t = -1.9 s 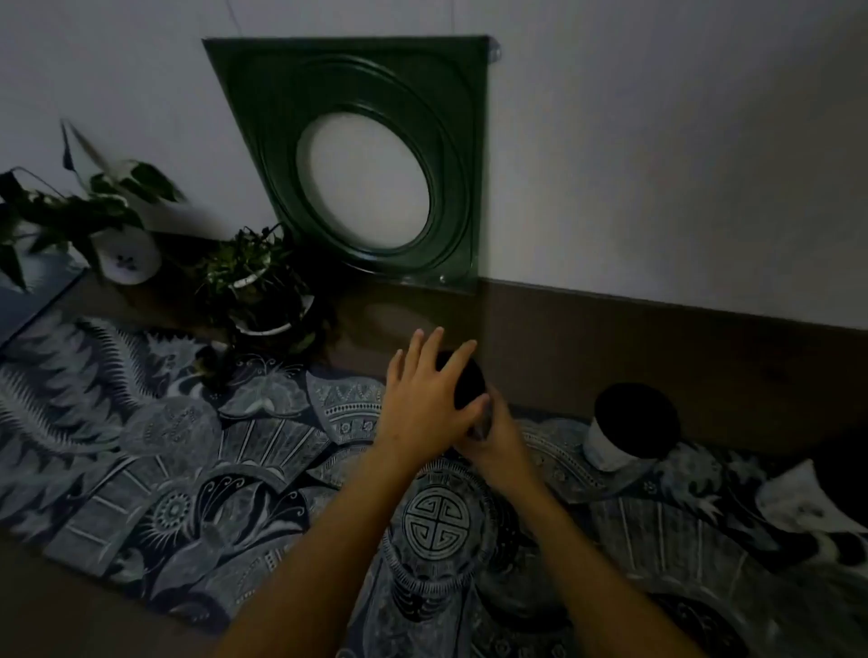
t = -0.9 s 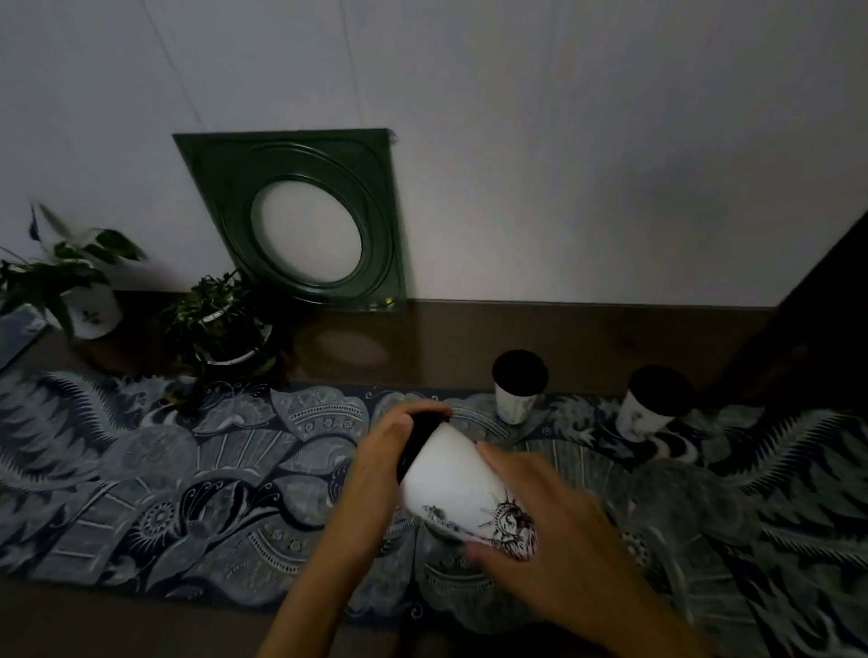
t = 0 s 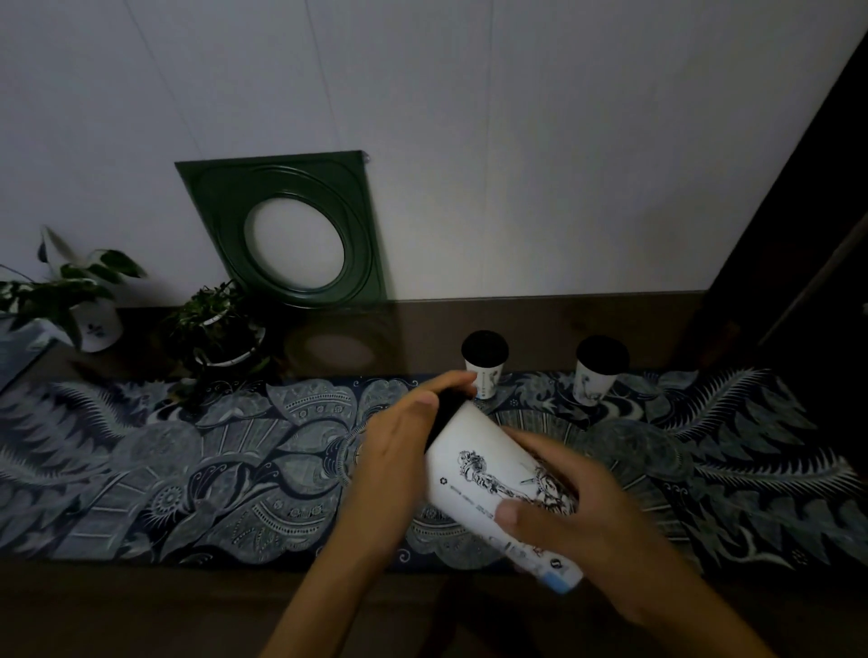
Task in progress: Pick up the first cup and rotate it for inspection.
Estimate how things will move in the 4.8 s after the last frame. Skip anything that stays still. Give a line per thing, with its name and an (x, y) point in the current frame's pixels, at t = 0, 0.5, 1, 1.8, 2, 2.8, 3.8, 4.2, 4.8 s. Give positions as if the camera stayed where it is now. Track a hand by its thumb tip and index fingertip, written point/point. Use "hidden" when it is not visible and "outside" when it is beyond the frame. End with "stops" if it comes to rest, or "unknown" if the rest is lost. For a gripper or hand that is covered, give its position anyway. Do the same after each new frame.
white printed paper cup with black lid: (499, 488) (495, 477) (491, 487) (481, 480) (477, 487) (487, 494) (477, 484) (474, 472) (477, 468)
left hand: (426, 386)/(475, 377) (431, 370)/(471, 371) (423, 381)/(467, 378) (423, 388)/(464, 386) (424, 382)/(468, 376) (419, 376)/(465, 371) (422, 370)/(468, 366) stops
right hand: (500, 518)/(486, 428) (507, 492)/(494, 428) (495, 512)/(486, 438) (471, 563)/(488, 424) (469, 564)/(483, 427) (500, 493)/(491, 440) (493, 529)/(496, 432) (462, 569)/(481, 415) (476, 568)/(491, 415)

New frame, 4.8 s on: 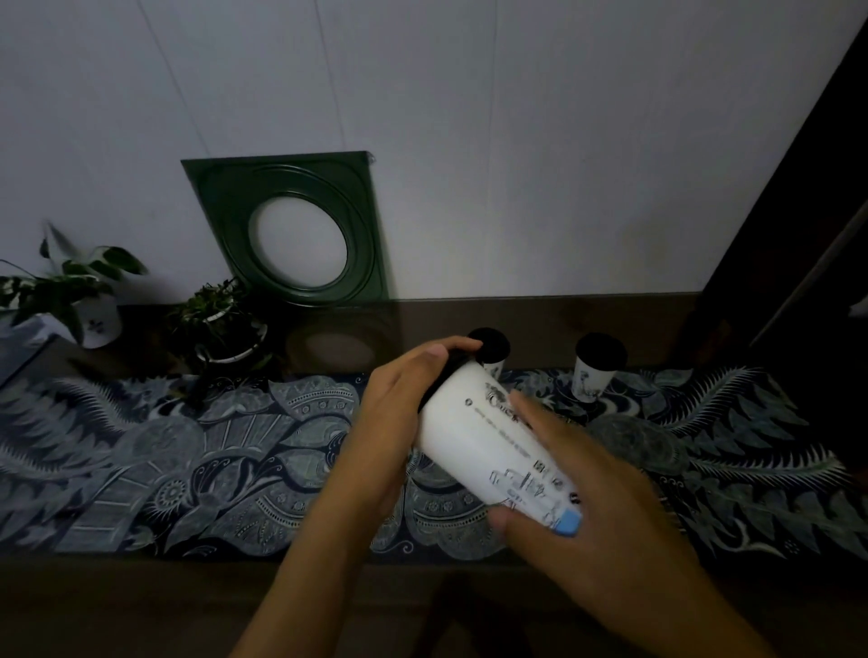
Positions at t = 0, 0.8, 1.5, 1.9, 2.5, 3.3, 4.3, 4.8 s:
white printed paper cup with black lid: (492, 444) (498, 459) (496, 453) (510, 474) (512, 476) (504, 472) (524, 472) (510, 482)
right hand: (495, 532)/(507, 393) (529, 496)/(508, 410) (484, 557)/(507, 397) (592, 513)/(502, 524) (558, 501)/(504, 450) (492, 590)/(513, 422) (545, 531)/(544, 415) (564, 538)/(522, 450)

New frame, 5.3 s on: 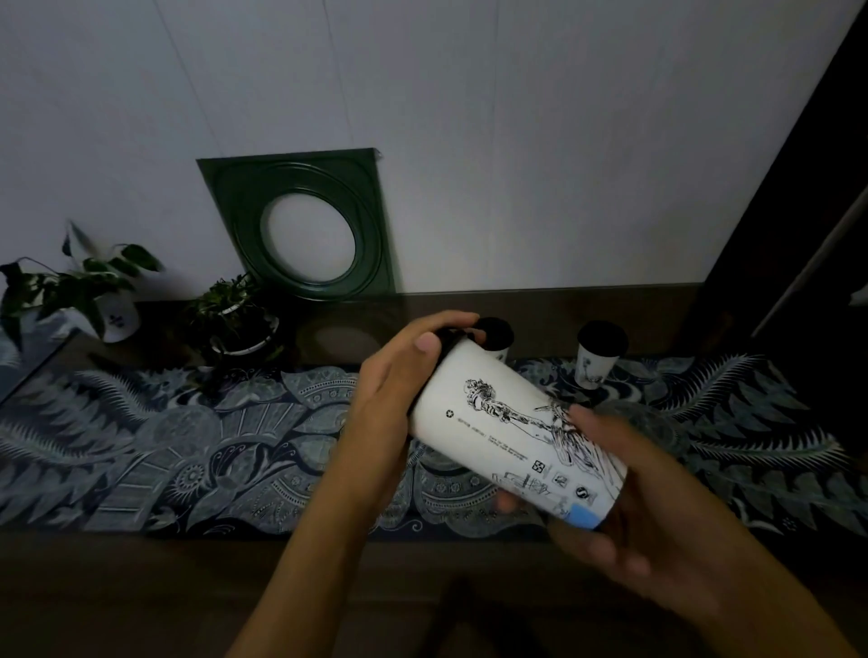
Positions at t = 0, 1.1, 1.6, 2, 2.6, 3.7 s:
white printed paper cup with black lid: (511, 430) (524, 397) (557, 360) (550, 334) (565, 336) (563, 327)
left hand: (424, 335)/(469, 324) (440, 333)/(474, 316) (504, 353)/(574, 375) (464, 336)/(519, 331) (491, 328)/(564, 357) (480, 325)/(547, 340)
right hand: (653, 568)/(536, 501) (570, 385)/(556, 385) (552, 282)/(553, 236) (580, 242)/(584, 218) (612, 244)/(573, 222) (645, 228)/(602, 222)

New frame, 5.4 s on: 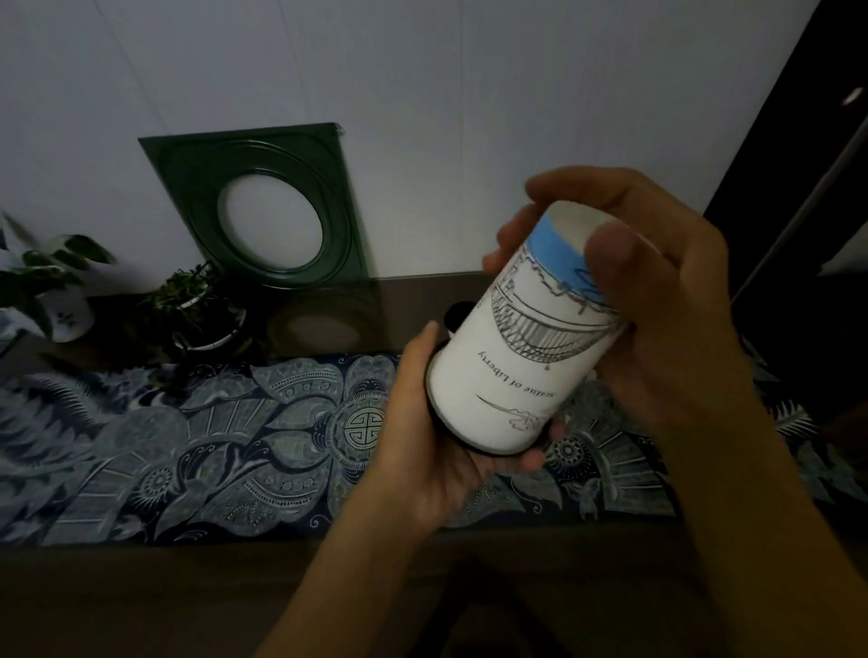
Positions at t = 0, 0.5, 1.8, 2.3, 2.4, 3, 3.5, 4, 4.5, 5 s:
white printed paper cup with black lid: (529, 332) (518, 324) (521, 326) (507, 320) (515, 327) (510, 340) (510, 347) (497, 378) (497, 392) (486, 398)
left hand: (444, 325)/(538, 352) (411, 324)/(487, 320) (437, 321)/(526, 340) (406, 316)/(486, 322) (429, 321)/(523, 347) (419, 323)/(510, 345) (408, 321)/(428, 290) (428, 337)/(449, 314) (488, 395)/(467, 323) (479, 405)/(459, 331)
right hand: (578, 214)/(530, 198) (564, 225)/(552, 203) (580, 216)/(521, 195) unknown

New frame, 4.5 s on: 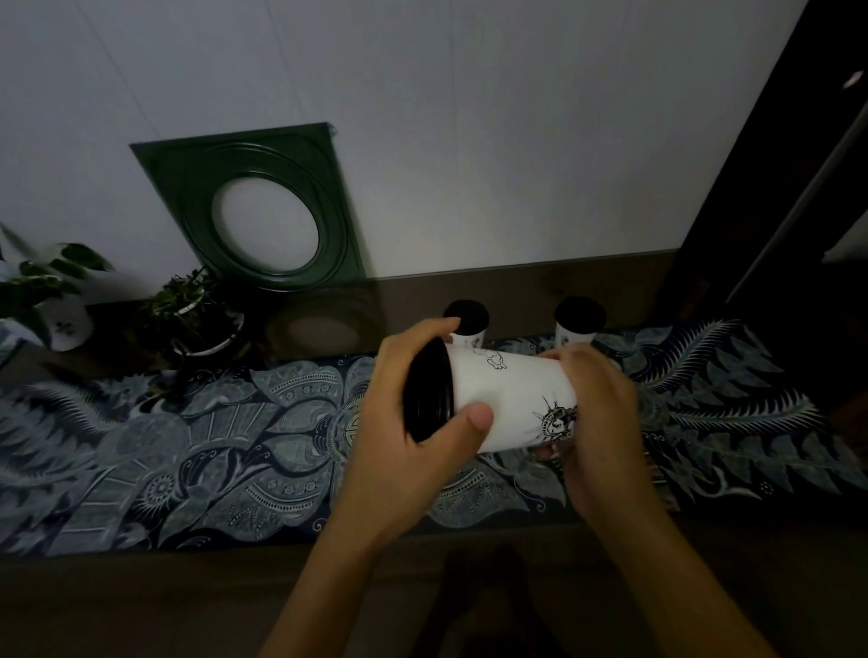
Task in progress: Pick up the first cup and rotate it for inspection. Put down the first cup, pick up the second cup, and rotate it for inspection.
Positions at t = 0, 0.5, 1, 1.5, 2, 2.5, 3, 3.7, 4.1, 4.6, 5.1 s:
white printed paper cup with black lid: (491, 396) (481, 403) (438, 420) (383, 517) (380, 565) stops
white printed paper cup with black lid: (467, 327) (467, 327) (467, 327) (467, 327) (467, 327) (467, 327) (467, 327) (467, 327) (472, 327) (445, 330) (438, 352)
left hand: (482, 401)/(459, 326) (474, 410)/(452, 334) (412, 391)/(419, 358) (345, 512)/(369, 502) (347, 567)/(358, 561) (342, 567)/(333, 537) (378, 416)/(345, 365) (490, 323)/(472, 289) (488, 325)/(479, 302) (428, 299)/(432, 299) (385, 300)/(431, 297)
right hand: (557, 357)/(533, 372) (542, 367)/(526, 391) (466, 402)/(458, 372) (410, 494)/(393, 497) (402, 552)/(394, 539) (399, 548)/(412, 503) (428, 405)/(466, 339) (465, 340)/(500, 321) (457, 350)/(473, 333) (443, 360)/(454, 320) (431, 404)/(440, 306)

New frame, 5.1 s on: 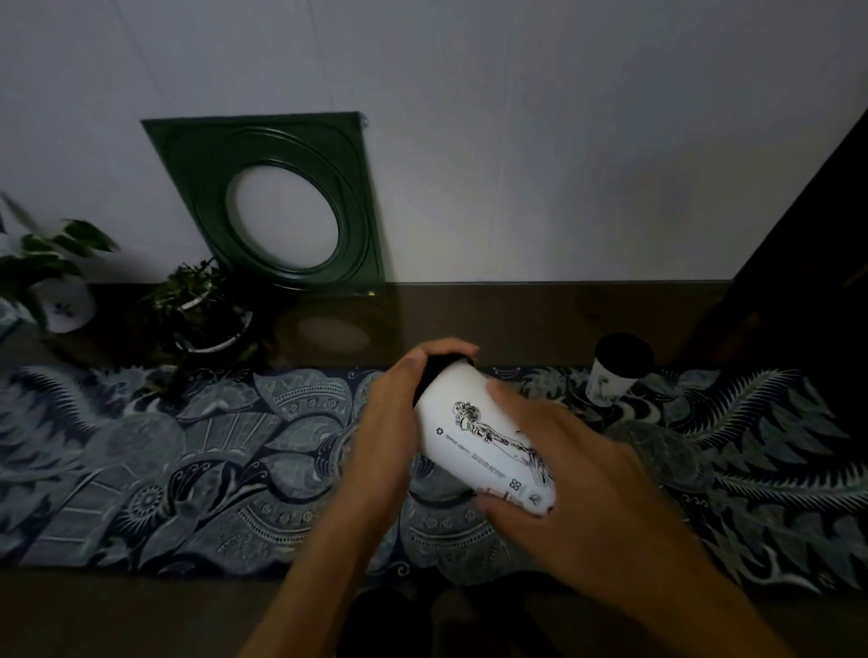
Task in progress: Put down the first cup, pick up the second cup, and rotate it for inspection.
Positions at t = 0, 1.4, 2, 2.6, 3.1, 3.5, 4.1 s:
white printed paper cup with black lid: (483, 437) (522, 538) (525, 540) (520, 550) (516, 545) (504, 540) (511, 541)
left hand: (419, 356)/(476, 355) (405, 390)/(481, 371) (402, 399)/(473, 382) (403, 403)/(470, 390) (408, 398)/(475, 388) (419, 403)/(475, 393) (405, 407)/(471, 394)
right hand: (471, 515)/(491, 377) (601, 628)/(558, 467) (605, 607)/(534, 514) (606, 623)/(523, 574) (574, 647)/(528, 499) outside/(521, 494) outside/(528, 489)

